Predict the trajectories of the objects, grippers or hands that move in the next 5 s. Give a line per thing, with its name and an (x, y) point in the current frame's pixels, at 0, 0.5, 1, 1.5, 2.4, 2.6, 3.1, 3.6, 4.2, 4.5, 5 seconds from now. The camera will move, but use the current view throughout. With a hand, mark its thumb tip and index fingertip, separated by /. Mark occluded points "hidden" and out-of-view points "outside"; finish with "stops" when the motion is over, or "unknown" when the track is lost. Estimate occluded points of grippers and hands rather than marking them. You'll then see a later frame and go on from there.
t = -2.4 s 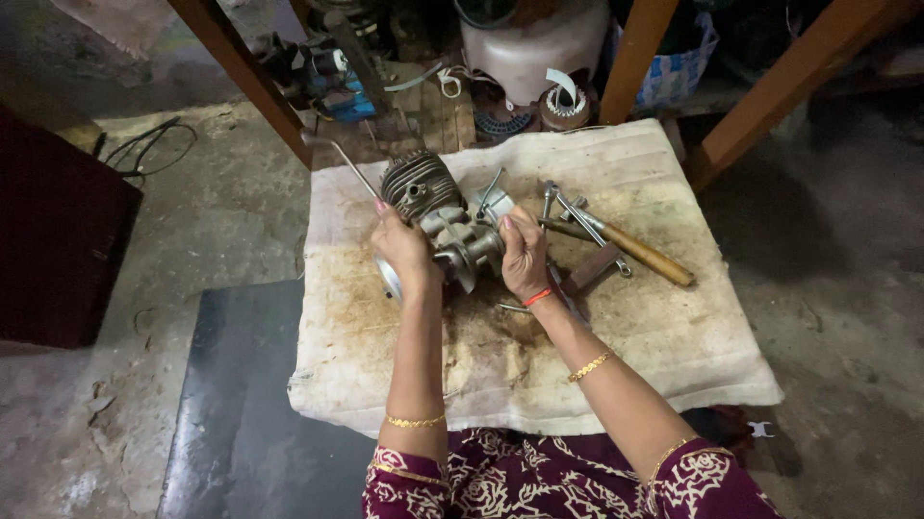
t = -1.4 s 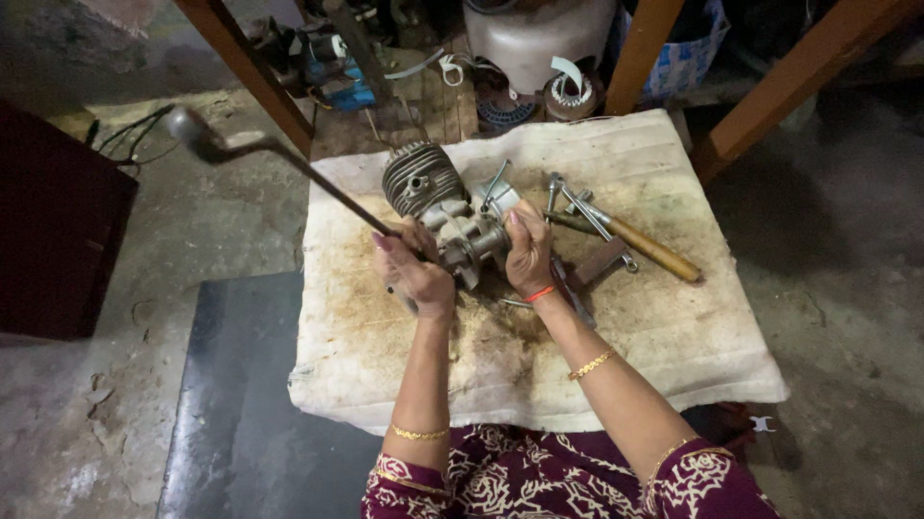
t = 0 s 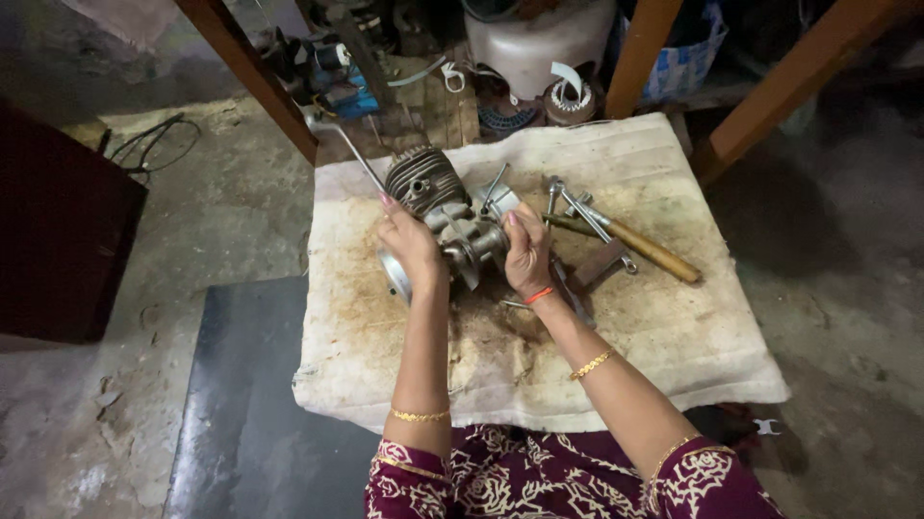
long offset ring spanner: (380, 189) (362, 195) (362, 192) (375, 185) (381, 189) (396, 200) (354, 209) (354, 213) (373, 195) (379, 188) (372, 184)
left hand: (385, 196)/(412, 224) (371, 211)/(405, 235) (372, 208)/(406, 232) (384, 204)/(415, 228) (391, 203)/(414, 230) (404, 210)/(418, 216) (360, 220)/(397, 244) (373, 240)/(404, 243) (393, 232)/(425, 239) (393, 224)/(428, 237) (379, 200)/(409, 234)

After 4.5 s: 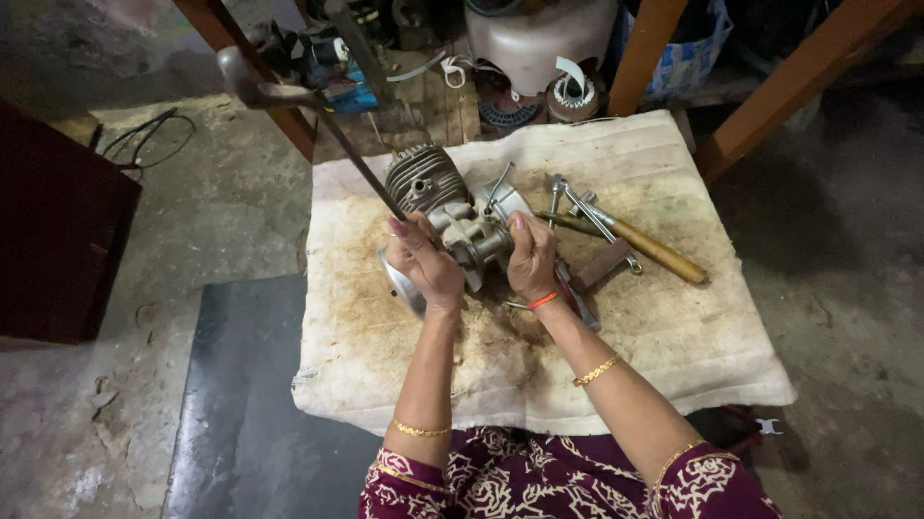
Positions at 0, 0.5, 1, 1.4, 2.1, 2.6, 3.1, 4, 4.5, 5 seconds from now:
long offset ring spanner: (378, 187) (372, 183) (366, 196) (340, 208) (357, 206) (373, 185) (377, 171) (352, 211) (367, 193) (366, 179)
left hand: (394, 224)/(429, 237) (379, 199)/(409, 234) (367, 205)/(400, 228) (373, 233)/(401, 244) (359, 235)/(407, 247) (381, 221)/(418, 244) (377, 192)/(413, 227) (365, 241)/(406, 249) (380, 230)/(417, 242) (395, 208)/(374, 195)

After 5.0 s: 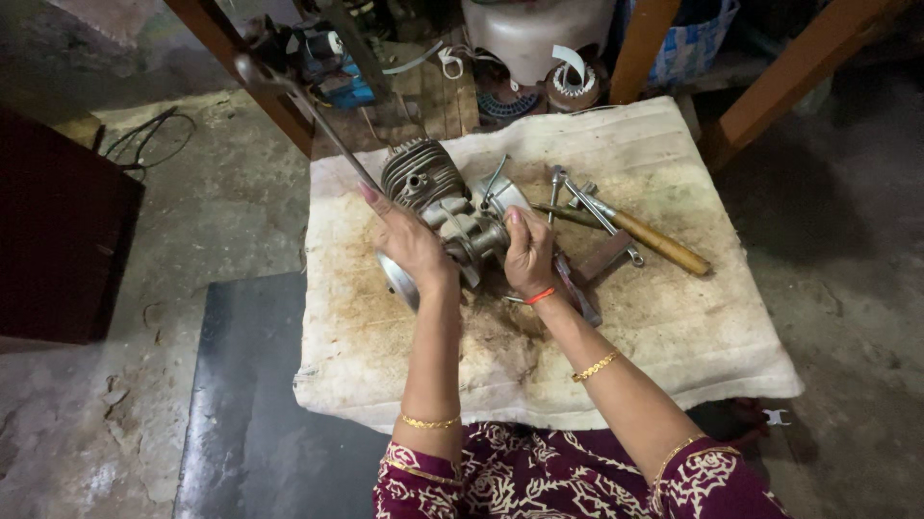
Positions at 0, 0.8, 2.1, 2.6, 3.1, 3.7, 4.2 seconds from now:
long offset ring spanner: (364, 174) (336, 204) (367, 180) (370, 172) (328, 209) (360, 205) (368, 185)
left hand: (393, 203)/(373, 191) (354, 229)/(384, 213) (391, 211)/(420, 202) (384, 195)/(429, 230) (352, 229)/(391, 252) (379, 244)/(421, 239) (373, 214)/(414, 248)

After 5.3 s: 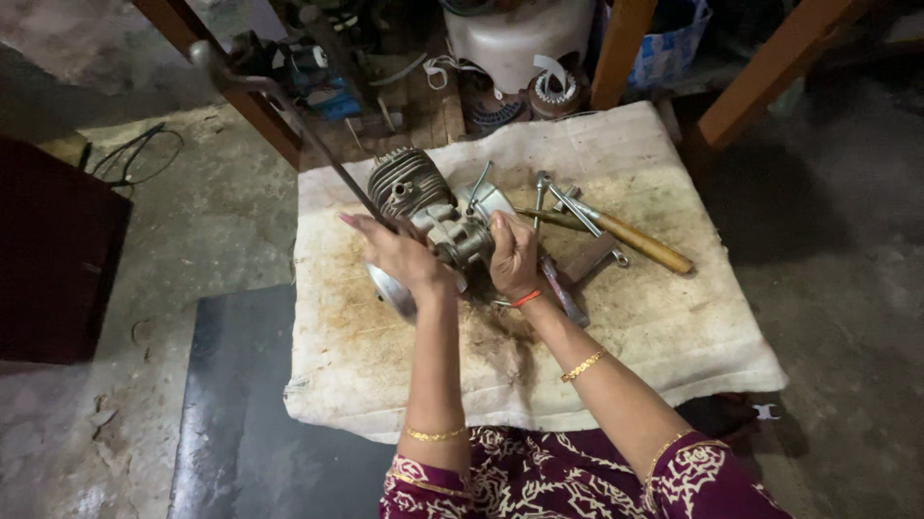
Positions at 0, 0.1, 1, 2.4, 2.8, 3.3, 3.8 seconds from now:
long offset ring spanner: (358, 192) (361, 182) (309, 237) (355, 176) (329, 217) (355, 233) (359, 225)
left hand: (350, 219)/(393, 228) (349, 208)/(398, 221) (329, 250)/(371, 254) (356, 196)/(396, 226) (334, 235)/(326, 227) (402, 257)/(363, 261) (362, 251)/(412, 264)

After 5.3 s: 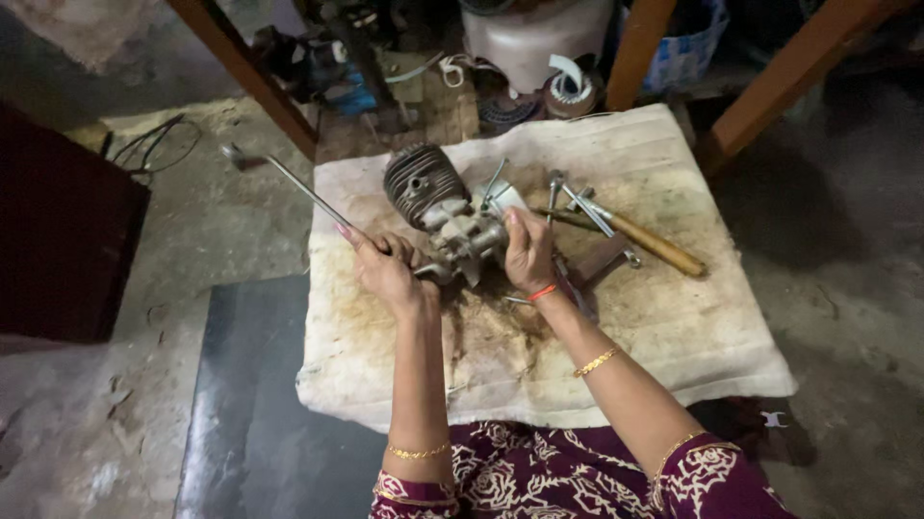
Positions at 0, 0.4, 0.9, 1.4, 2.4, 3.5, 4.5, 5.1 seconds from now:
long offset ring spanner: (338, 218) (399, 278) (474, 321) (466, 314) stops
left hand: (348, 238)/(383, 253) (416, 277)/(446, 288) (511, 306)/(526, 317) (455, 255)/(443, 239) (460, 237)/(468, 241) (455, 235)/(467, 269) (463, 251)/(474, 278) (461, 248)/(471, 275)
right hand: (513, 212)/(510, 227) (518, 211)/(514, 227) (512, 214)/(515, 223) (511, 210)/(512, 221) (512, 203)/(517, 221) (528, 219)/(518, 218) (531, 243)/(536, 268) (529, 240)/(535, 268)

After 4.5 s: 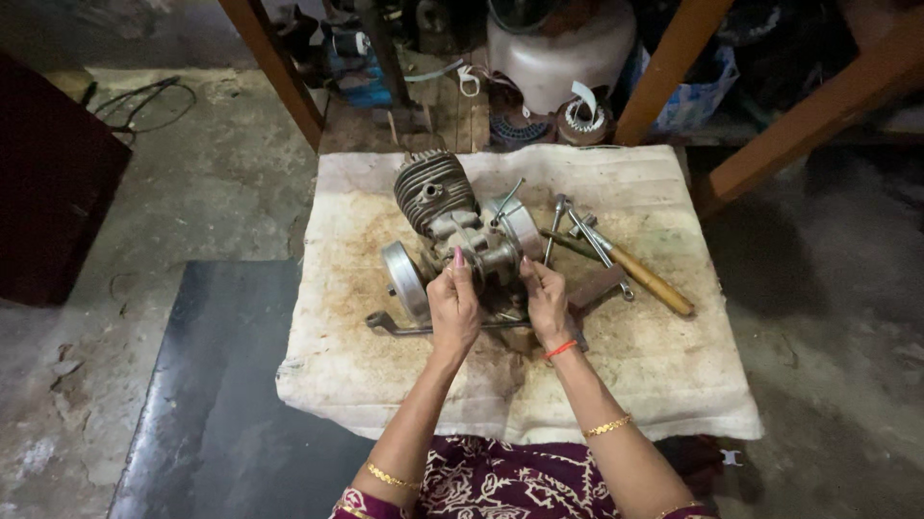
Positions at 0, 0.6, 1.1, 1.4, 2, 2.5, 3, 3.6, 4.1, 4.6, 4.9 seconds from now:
long offset ring spanner: (462, 329) (462, 329) (462, 329) (462, 329) (462, 329) (456, 344) (462, 335) (453, 319) (453, 316) (463, 307) (474, 296)
left hand: (460, 260)/(466, 288) (458, 258)/(464, 285) (458, 257)/(466, 280) (458, 255)/(464, 278) (458, 255)/(464, 276) (454, 252)/(459, 280) (452, 254)/(459, 279) (460, 255)/(463, 270) (465, 260)/(455, 268) (482, 309)/(473, 302) (453, 291)/(412, 270)
right hand: (525, 261)/(525, 286) (523, 258)/(524, 285) (522, 255)/(527, 285) (520, 252)/(524, 280) (502, 282)/(519, 267) (498, 362)/(512, 353) (498, 338)/(497, 323) (484, 336)/(497, 332) (481, 332)/(488, 323) (483, 327)/(484, 322) (483, 320)/(494, 317)

